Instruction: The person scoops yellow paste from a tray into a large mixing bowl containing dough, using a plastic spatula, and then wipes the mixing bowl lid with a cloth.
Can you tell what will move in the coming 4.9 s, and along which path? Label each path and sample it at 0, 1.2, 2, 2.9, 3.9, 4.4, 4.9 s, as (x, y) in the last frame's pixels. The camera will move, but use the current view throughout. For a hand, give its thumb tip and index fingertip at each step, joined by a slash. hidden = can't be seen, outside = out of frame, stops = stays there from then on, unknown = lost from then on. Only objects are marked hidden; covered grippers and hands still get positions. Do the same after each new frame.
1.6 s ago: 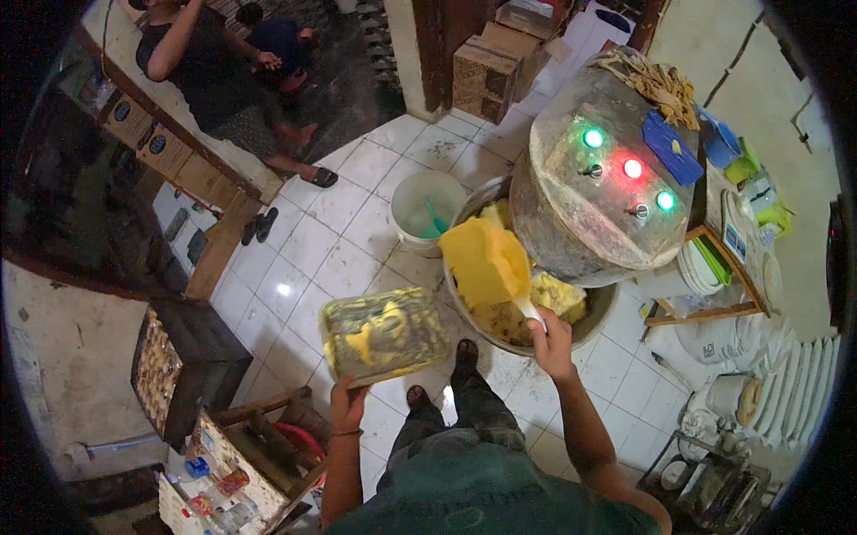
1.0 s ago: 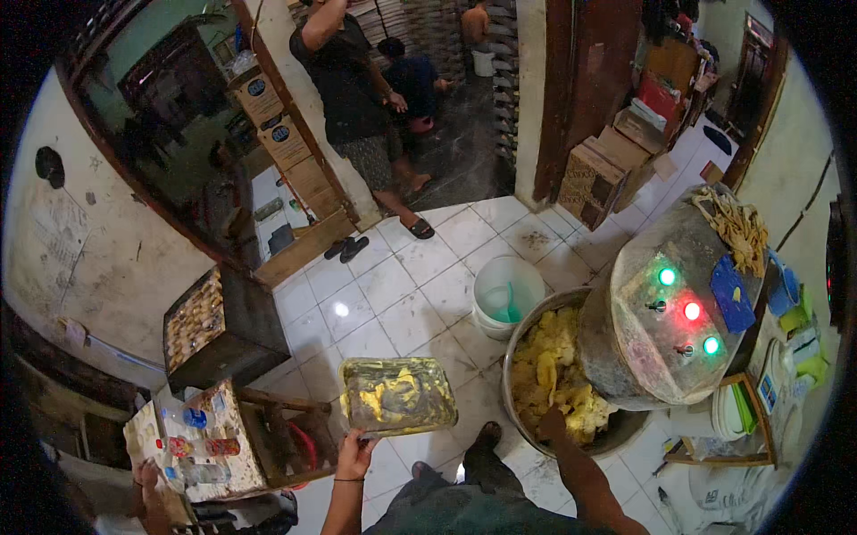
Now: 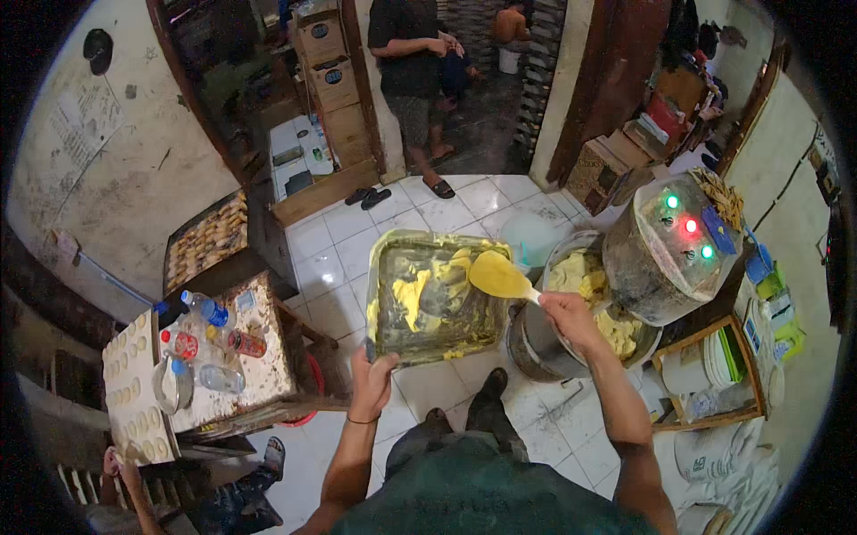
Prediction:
rectangular metal tray: (437, 297) (465, 298) (505, 329) (469, 294) (485, 315) (490, 307) (496, 328)
yellow plastic spatula with white handle: (506, 280) (453, 290) (591, 244) (488, 305) (551, 303) (523, 347) (473, 336)
left hand: (392, 355)/(390, 337) (409, 332)/(414, 321) (443, 353)/(449, 353) (437, 330)/(440, 315) (429, 333)/(439, 324) (432, 329)/(442, 317) (441, 334)/(454, 329)
right hand: (543, 301)/(536, 308) (490, 311)/(487, 308) (625, 275)/(604, 280) (530, 322)/(527, 322) (602, 319)/(607, 345) (561, 358)/(565, 368) (512, 354)/(509, 355)

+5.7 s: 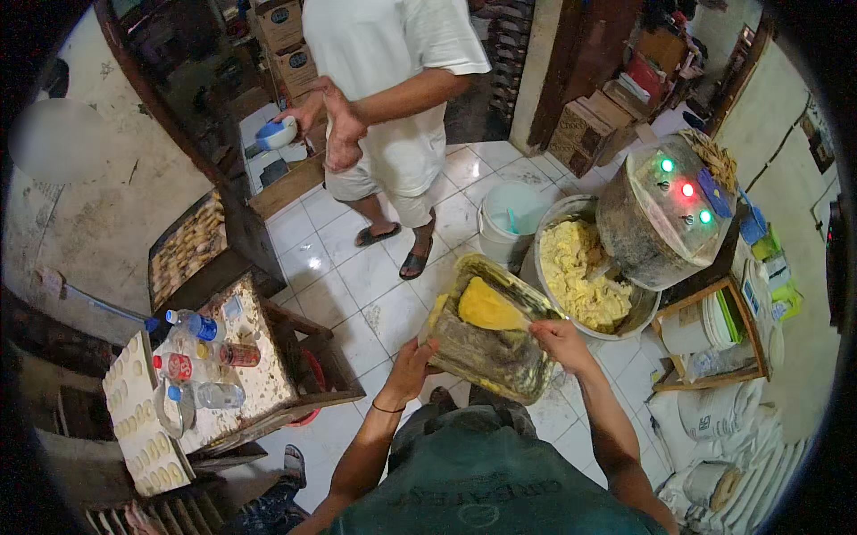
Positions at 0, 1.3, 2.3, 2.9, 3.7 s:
rectangular metal tray: (493, 329) (490, 296) (477, 324) (480, 315) (489, 323)
yellow plastic spatula with white handle: (497, 310) (532, 313) (558, 295) (561, 303) (565, 239)
left hand: (431, 342)/(439, 338) (441, 362)/(439, 354) (421, 372)/(426, 362) (423, 346)/(427, 340) (435, 355)/(438, 342)
right hand: (535, 328)/(535, 340) (559, 345)/(551, 353) (582, 326)/(575, 328) (596, 329)/(586, 331) (593, 277)/(584, 284)

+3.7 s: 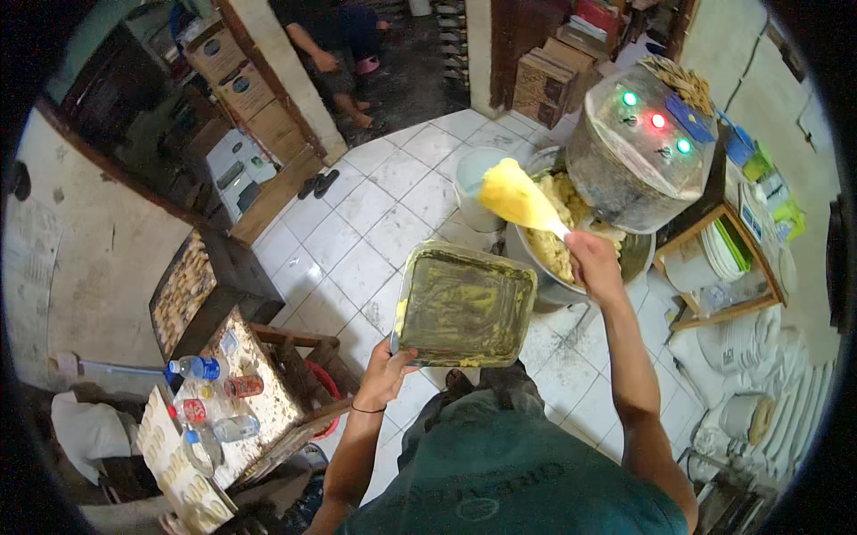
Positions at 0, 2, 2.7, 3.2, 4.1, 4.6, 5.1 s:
rectangular metal tray: (465, 308) (436, 260) (388, 334) (424, 314) (435, 332) (444, 335) (450, 351)
yellow plastic spatula with white handle: (525, 203) (460, 331) (548, 263) (549, 198) (540, 245) (534, 222) (574, 259)
left hand: (414, 352)/(416, 337) (394, 311)/(396, 303) (368, 372)/(369, 374) (403, 358)/(412, 362) (431, 377)/(433, 377) (442, 382)/(441, 379) (451, 402)/(449, 398)
right hand: (565, 239)/(557, 248) (511, 338)/(508, 335) (557, 288)/(562, 288) (564, 226)/(566, 223) (547, 263)/(551, 263) (540, 255)/(545, 254) (578, 263)/(583, 256)

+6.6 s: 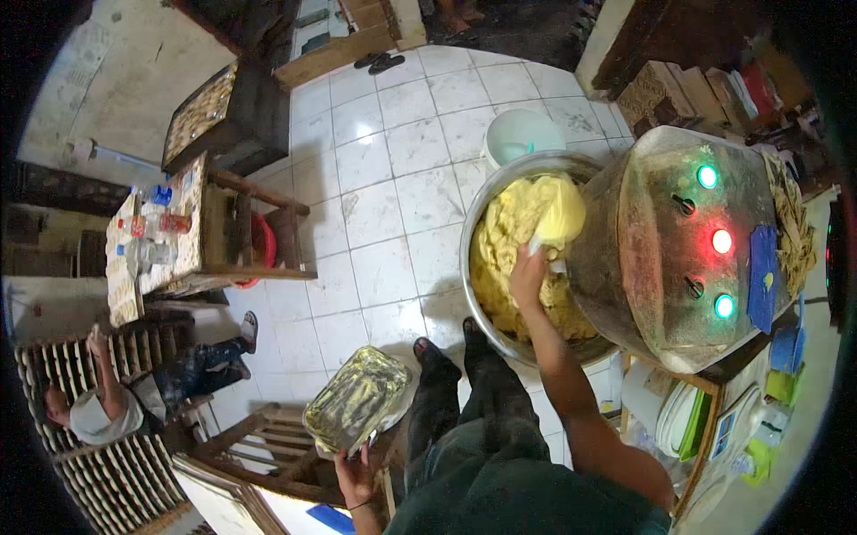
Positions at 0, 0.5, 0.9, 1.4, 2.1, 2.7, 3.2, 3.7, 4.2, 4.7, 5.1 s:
rectangular metal tray: (358, 400) (365, 409) (358, 396) (366, 390) (355, 397) (346, 419) (439, 423) (615, 429) (637, 425) (658, 414) hidden
yellow plastic spatula with white handle: (556, 218) (581, 232) (532, 250) (623, 366) (522, 308) (462, 274) (447, 482) (603, 438) (630, 425) (667, 391) hidden
left hand: (339, 450)/(347, 445) (358, 460)/(361, 451) (357, 464)/(355, 463) (349, 451)/(350, 446) (354, 461)/(350, 446) (353, 475)/(352, 464) (394, 467)/(397, 457) (559, 449)/(563, 440) (627, 403)/(620, 399) (656, 375)/(652, 375) (503, 405)/(495, 402)
right hand: (516, 250)/(516, 249) (529, 265)/(534, 267) (532, 307)/(535, 316) (553, 442)/(552, 425) (491, 313)/(500, 319) (479, 326)/(484, 314) (456, 512)/(472, 489) (600, 520)/(593, 514) (540, 525)/(529, 522) (579, 517)/(571, 515) (588, 499)/(582, 497)

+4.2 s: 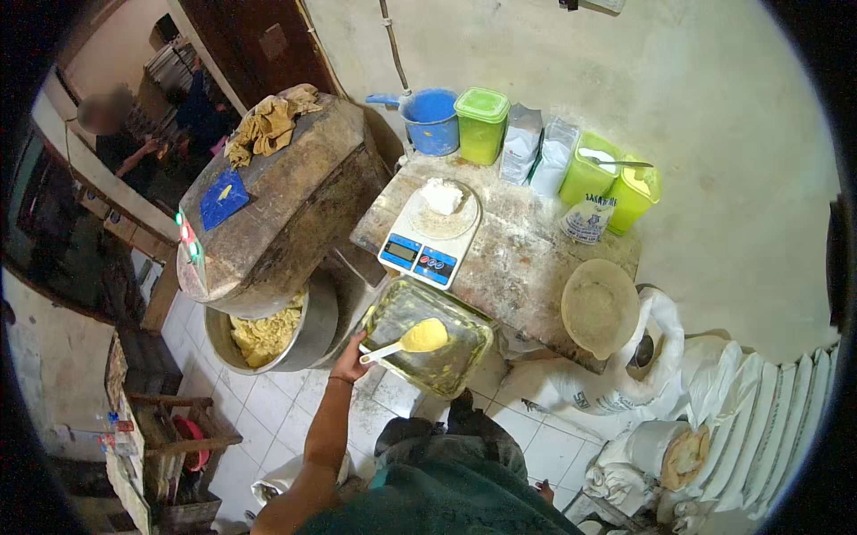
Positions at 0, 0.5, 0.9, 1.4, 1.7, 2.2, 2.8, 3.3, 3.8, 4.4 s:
rectangular metal tray: (426, 336) (446, 310) hidden hidden hidden hidden hidden hidden hidden hidden
yellow plastic spatula with white handle: (414, 341) (424, 290) hidden hidden hidden hidden hidden hidden hidden hidden
mustard yellow cloth: (269, 124) (269, 124) (269, 124) (269, 124) (281, 133) (282, 122) (262, 102) (242, 74) (277, 128) (284, 116)
left hand: (366, 330)/(376, 332) (370, 293)/(398, 295) (358, 410)/(366, 415) (318, 399)/(327, 397) (248, 364)/(258, 346) (274, 121)/(252, 79) (264, 95)/(260, 79) (160, 97)/(172, 80) (228, 436)/(231, 424) (348, 509)/(357, 503)
right hand: (547, 479)/(536, 485) (568, 443)/(556, 448) (533, 425)/(527, 428) (271, 192)/(269, 172) (300, 125)/(298, 110) (275, 90)/(276, 95) (250, 69)/(268, 66) (236, 35)/(237, 20) (268, 128)/(271, 111) (429, 375)/(432, 379)

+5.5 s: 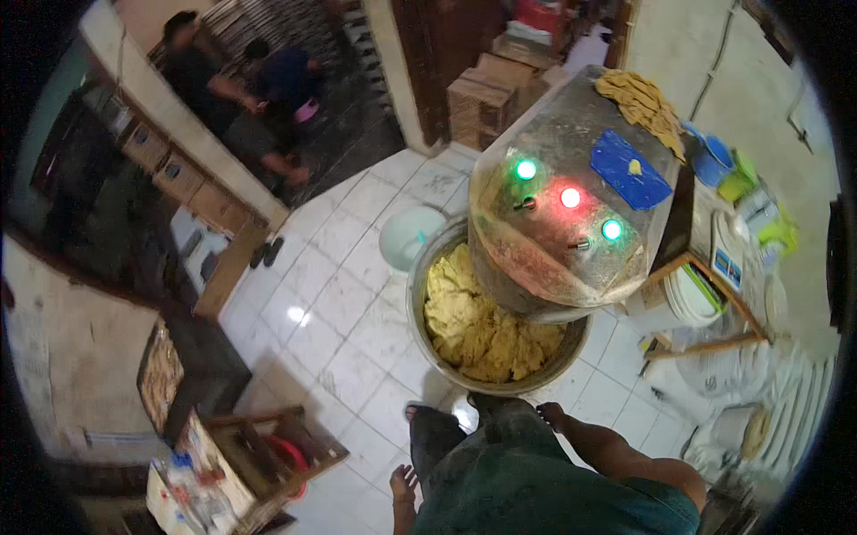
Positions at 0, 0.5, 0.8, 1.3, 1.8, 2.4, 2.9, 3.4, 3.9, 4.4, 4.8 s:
mustard yellow cloth: (645, 107) (645, 107) (645, 107) (645, 107) (645, 107) (645, 107) (682, 67) (541, 447) (529, 382) (563, 455) (493, 389)
left hand: (401, 468)/(403, 466) (307, 373)/(313, 372) (301, 360)/(308, 362) (303, 289)/(307, 293) (349, 235)/(352, 239) (331, 272)/(335, 276) (336, 301)/(341, 305) (353, 246)/(358, 250) (320, 260)/(324, 263) (316, 286)/(319, 288) (320, 268)/(324, 269)
right hand: (536, 407)/(533, 412) (453, 425)/(452, 425) (428, 429)/(429, 428) (393, 357)/(391, 359) (378, 376)/(376, 378) (599, 90)/(629, 78) (705, 82)/(705, 82) (521, 439)/(526, 439) (522, 372)/(532, 378) (543, 432)/(556, 446) (485, 377)/(501, 387)

